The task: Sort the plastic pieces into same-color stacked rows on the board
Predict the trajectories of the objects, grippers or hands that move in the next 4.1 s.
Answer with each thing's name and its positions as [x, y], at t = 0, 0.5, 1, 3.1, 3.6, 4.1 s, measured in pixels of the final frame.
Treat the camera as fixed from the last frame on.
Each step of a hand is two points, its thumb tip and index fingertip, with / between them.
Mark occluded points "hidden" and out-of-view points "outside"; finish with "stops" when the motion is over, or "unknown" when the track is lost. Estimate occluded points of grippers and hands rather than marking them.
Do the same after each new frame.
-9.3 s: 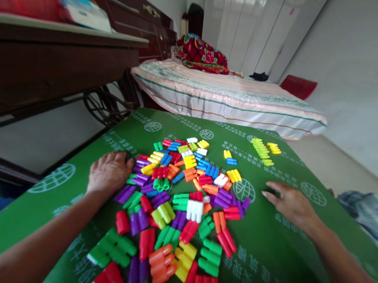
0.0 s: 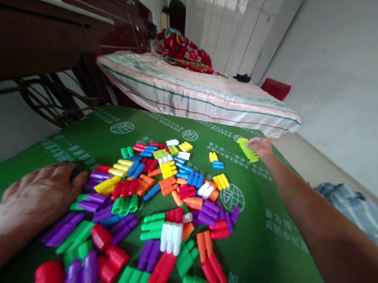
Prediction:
lime green three-prong plastic piece: [160, 154] [160, 154] [160, 154] hidden [248, 146] hidden
right hand: [245, 144]/[247, 143] [246, 141]/[248, 142] [240, 139]/[239, 140] unknown

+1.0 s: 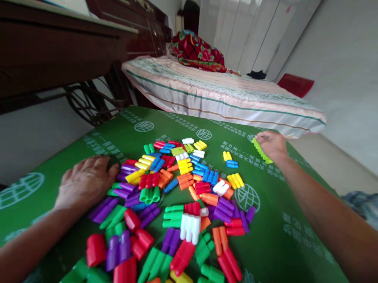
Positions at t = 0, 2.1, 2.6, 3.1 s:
lime green three-prong plastic piece: [178, 151] hidden [262, 145] hidden

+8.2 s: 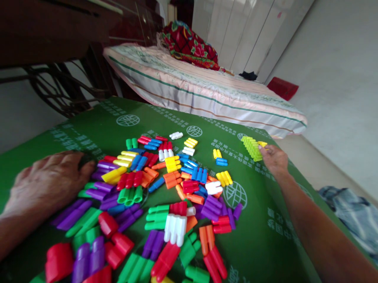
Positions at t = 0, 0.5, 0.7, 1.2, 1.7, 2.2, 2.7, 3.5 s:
right hand: [260, 147]/[263, 149] [266, 153]/[265, 155] [259, 182]/[256, 180] outside/[265, 266] outside outside outside/[268, 282] outside/[268, 282]

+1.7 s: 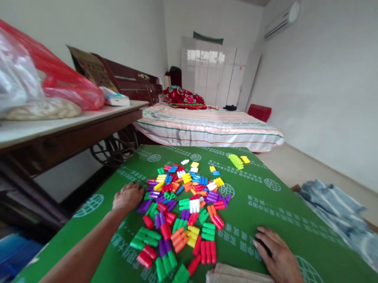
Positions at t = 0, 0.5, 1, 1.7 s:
left hand: [141, 188]/[138, 186] [139, 208]/[138, 202] [137, 228]/[141, 218] [138, 250]/[143, 238]

